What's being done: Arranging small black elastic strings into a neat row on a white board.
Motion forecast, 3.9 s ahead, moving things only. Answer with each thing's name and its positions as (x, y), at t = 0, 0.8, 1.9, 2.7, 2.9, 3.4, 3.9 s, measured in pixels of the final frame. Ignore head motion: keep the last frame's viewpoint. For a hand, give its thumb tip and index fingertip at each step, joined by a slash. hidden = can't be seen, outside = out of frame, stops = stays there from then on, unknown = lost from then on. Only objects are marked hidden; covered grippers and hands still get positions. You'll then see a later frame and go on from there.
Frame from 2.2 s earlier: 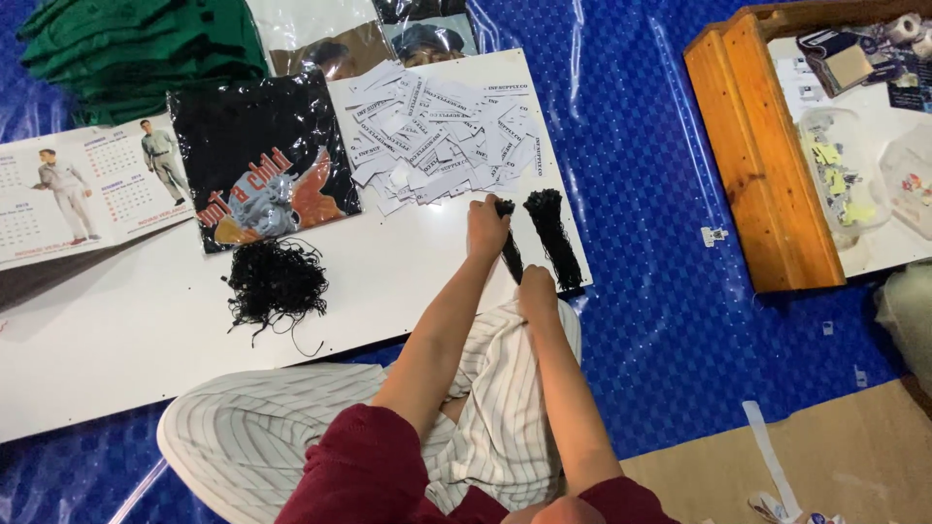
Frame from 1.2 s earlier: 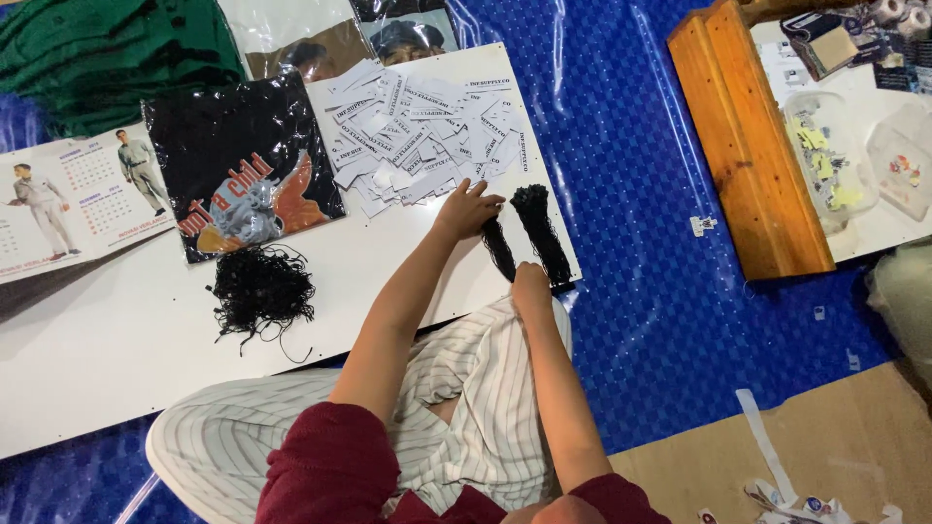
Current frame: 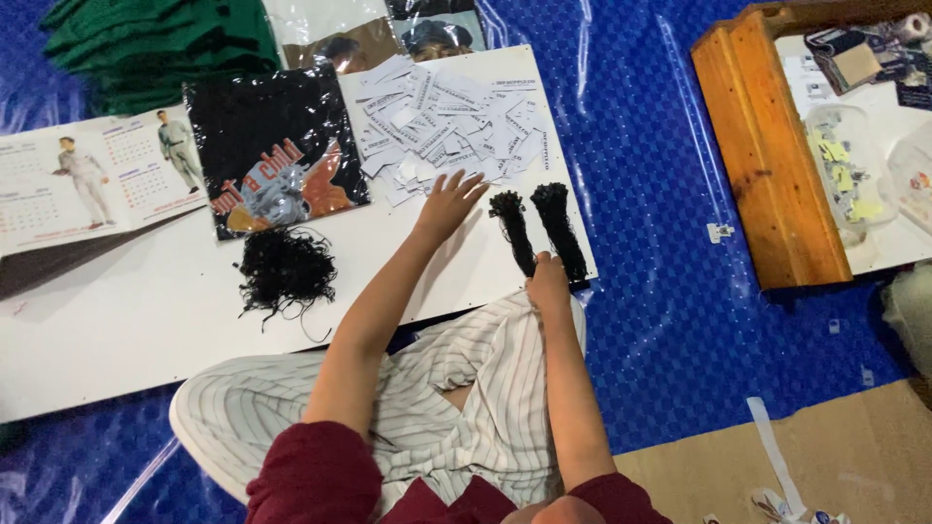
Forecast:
tangled pile of black strings: (285, 269) (271, 273) (253, 290) (257, 302) stops
black elastic string: hidden hidden hidden (340, 296) (348, 293) (343, 300) (377, 288)
left hand: (471, 206)/(485, 189) (249, 273)/(250, 271) (237, 296)/(223, 303) (373, 318)/(370, 310) (357, 309)/(356, 304) (293, 302)/(282, 298) (358, 316)/(358, 293)
right hand: (532, 277)/(541, 261) (520, 270)/(530, 247) (442, 301)/(437, 285) (370, 327)/(368, 306) (376, 315)/(365, 301) (374, 302)/(369, 285) (393, 282)/(395, 282)

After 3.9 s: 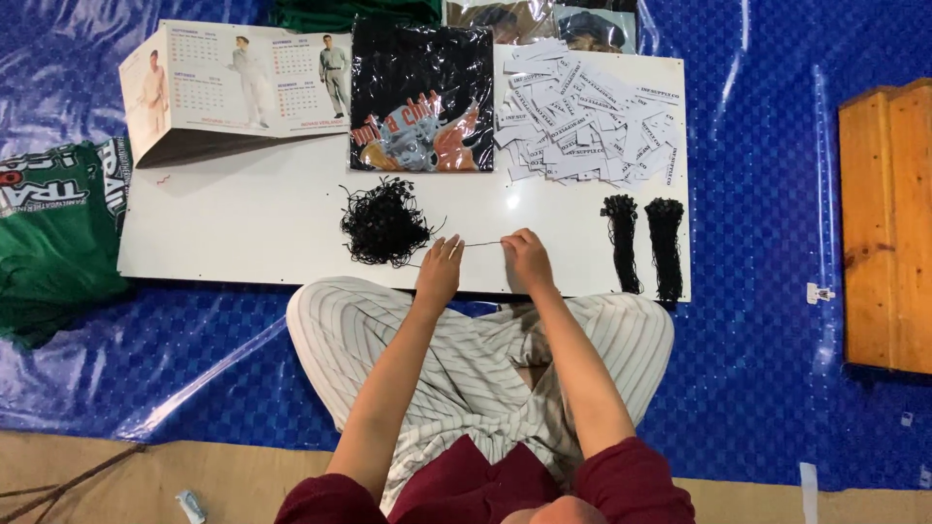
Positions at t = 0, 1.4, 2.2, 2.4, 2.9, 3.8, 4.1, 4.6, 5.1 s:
tangled pile of black strings: (384, 223) (384, 223) (373, 199) (380, 209) (374, 213) (384, 223) stops
black elastic string: (482, 243) (511, 210) stops
left hand: (455, 264)/(462, 243) (484, 237)/(475, 206) (344, 200)/(341, 189) (357, 225)/(342, 210) (408, 240)/(398, 235) (468, 263)/(466, 259) (464, 265)/(467, 258) (447, 261)/(449, 258) (404, 247)/(410, 244)
right hand: (502, 241)/(502, 242) (554, 217)/(550, 213) (551, 232)/(559, 223) (550, 233)/(558, 223) (550, 234)/(557, 224) (469, 258)/(468, 252) (459, 257)/(461, 250) (485, 267)/(481, 261) (515, 270)/(511, 267)

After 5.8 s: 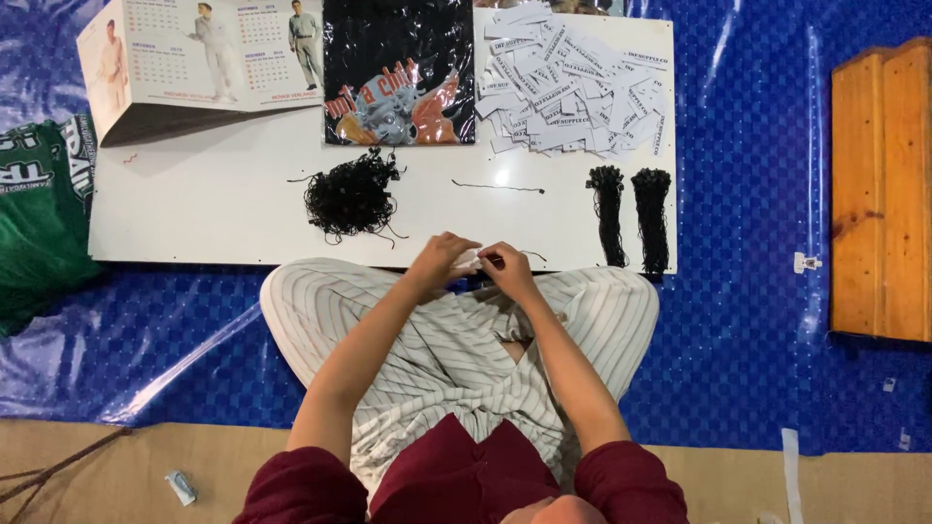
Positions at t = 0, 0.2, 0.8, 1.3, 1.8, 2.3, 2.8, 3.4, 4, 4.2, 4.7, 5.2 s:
black elastic string: (502, 255) (490, 258) (500, 221) (494, 198) (487, 194) (490, 200) (498, 187) stops
black elastic string: hidden hidden hidden hidden hidden hidden hidden hidden (402, 192) (409, 208) (438, 236) (461, 248)
left hand: (475, 272)/(480, 247) (479, 263)/(479, 255) (450, 224)/(449, 223) (452, 196)/(449, 191) (452, 187)/(448, 185) (475, 196)/(463, 172) (476, 206)/(461, 176) (409, 177)/(407, 175) (415, 213)/(414, 209) (428, 230)/(425, 224) (480, 265)/(473, 257) (467, 253)/(467, 242)
right hand: (481, 255)/(481, 254) (490, 252)/(490, 249) (554, 224)/(556, 222) (546, 200)/(549, 197) (545, 199)/(545, 195) (515, 201)/(513, 189) (532, 204)/(531, 190) (537, 214)/(534, 192) (529, 236)/(525, 218) (525, 242)/(521, 225) (494, 259)/(486, 244) (469, 263)/(476, 256)

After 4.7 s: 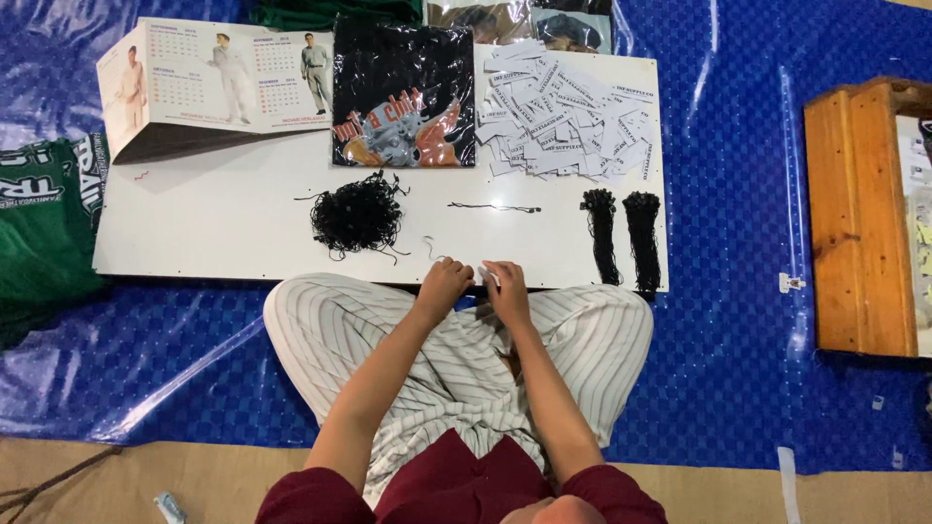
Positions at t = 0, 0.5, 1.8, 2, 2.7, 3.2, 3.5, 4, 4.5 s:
black elastic string: (434, 253) (457, 264) (483, 212) (484, 212) (486, 214) (491, 203) stops
left hand: (475, 282)/(468, 274) (462, 270)/(462, 259) (472, 228)/(444, 205) (470, 229)/(442, 206) (467, 243)/(442, 218) (476, 226)/(448, 203) (464, 211)/(463, 187) (459, 207)/(457, 205) (457, 206)/(455, 205)
right hand: (489, 275)/(481, 261) (464, 279)/(471, 272) (529, 215)/(532, 216) (513, 215)/(514, 214) (512, 218)/(511, 211) (529, 210)/(532, 209) (520, 206)/(527, 196) (536, 202)/(534, 205) (536, 205)/(535, 206)

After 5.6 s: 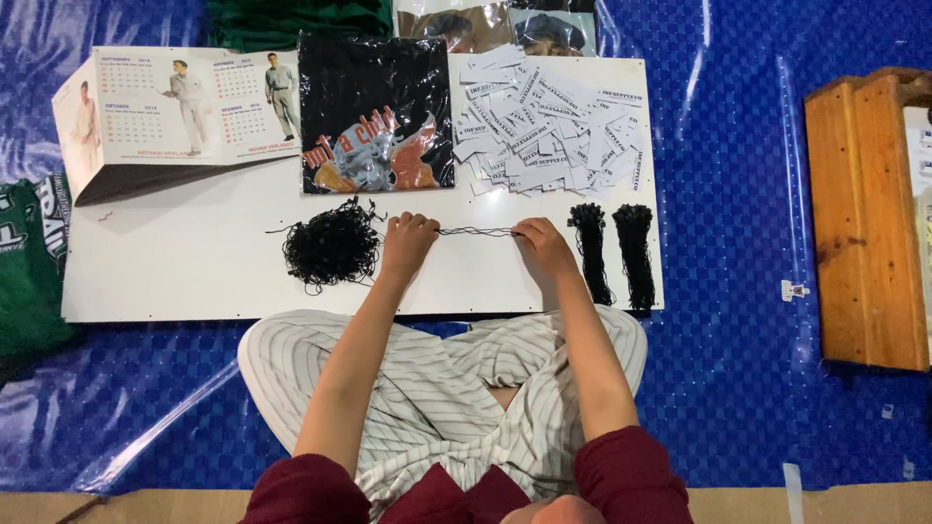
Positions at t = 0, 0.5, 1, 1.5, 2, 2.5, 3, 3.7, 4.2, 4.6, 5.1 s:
tangled pile of black strings: (332, 245) (332, 245) (332, 245) (332, 245) (332, 245) (332, 245) (328, 249) (351, 264) stops
black elastic string: hidden hidden hidden hidden hidden hidden hidden (439, 294) (448, 297) (452, 278) (512, 281)
left hand: (434, 236)/(434, 229) (438, 231)/(436, 230) (447, 237)/(447, 229) (437, 230)/(435, 230) (432, 231)/(434, 231) (424, 231)/(428, 226) (376, 257)/(373, 249) (447, 302)/(447, 295) (451, 306)/(448, 299) (398, 277)/(401, 275) (396, 282)/(393, 279)
right hand: (517, 233)/(514, 231) (523, 232)/(519, 232) (522, 230)/(519, 232) (522, 231)/(519, 233) (522, 231)/(521, 232) (525, 233)/(520, 229) (527, 250)/(524, 241) (444, 306)/(447, 288) (451, 299)/(450, 295) (497, 282)/(494, 282) (500, 284)/(498, 285)

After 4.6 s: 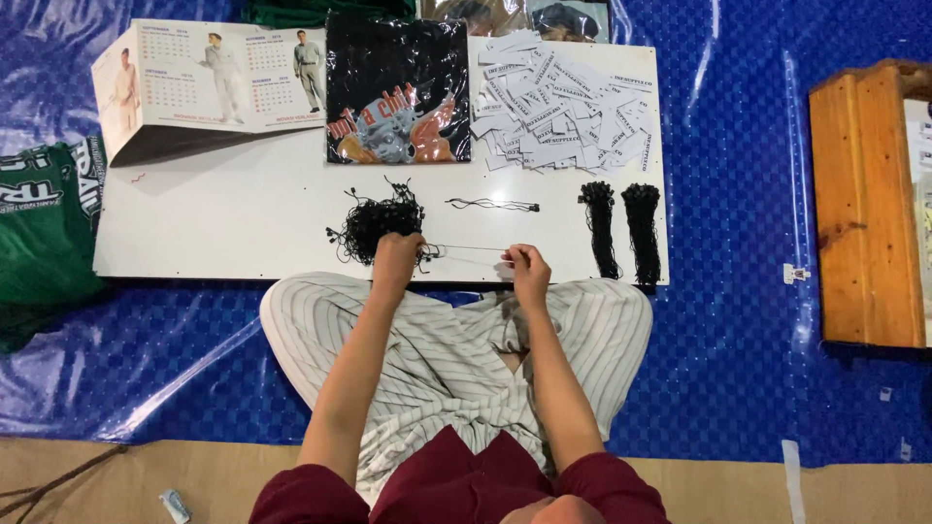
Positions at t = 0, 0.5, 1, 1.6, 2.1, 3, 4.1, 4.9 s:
tangled pile of black strings: (380, 226) (380, 225) (382, 229) (382, 229) (382, 229) (386, 236) (357, 207) (357, 207)
black elastic string: (469, 247) (527, 251) (543, 255) (503, 245) (498, 200) stops
left hand: (417, 245)/(420, 243) (417, 248)/(413, 245) (468, 267)/(467, 253) (473, 258)/(475, 252) (457, 205)/(456, 204) (380, 238)/(364, 226) (396, 240)/(404, 233) (398, 244)/(409, 237)
right hand: (514, 248)/(510, 249) (516, 252)/(514, 252) (514, 257)/(511, 253) (536, 235)/(535, 231) (544, 203)/(545, 201) (538, 211)/(551, 203) (417, 258)/(421, 255) (420, 266)/(420, 263)

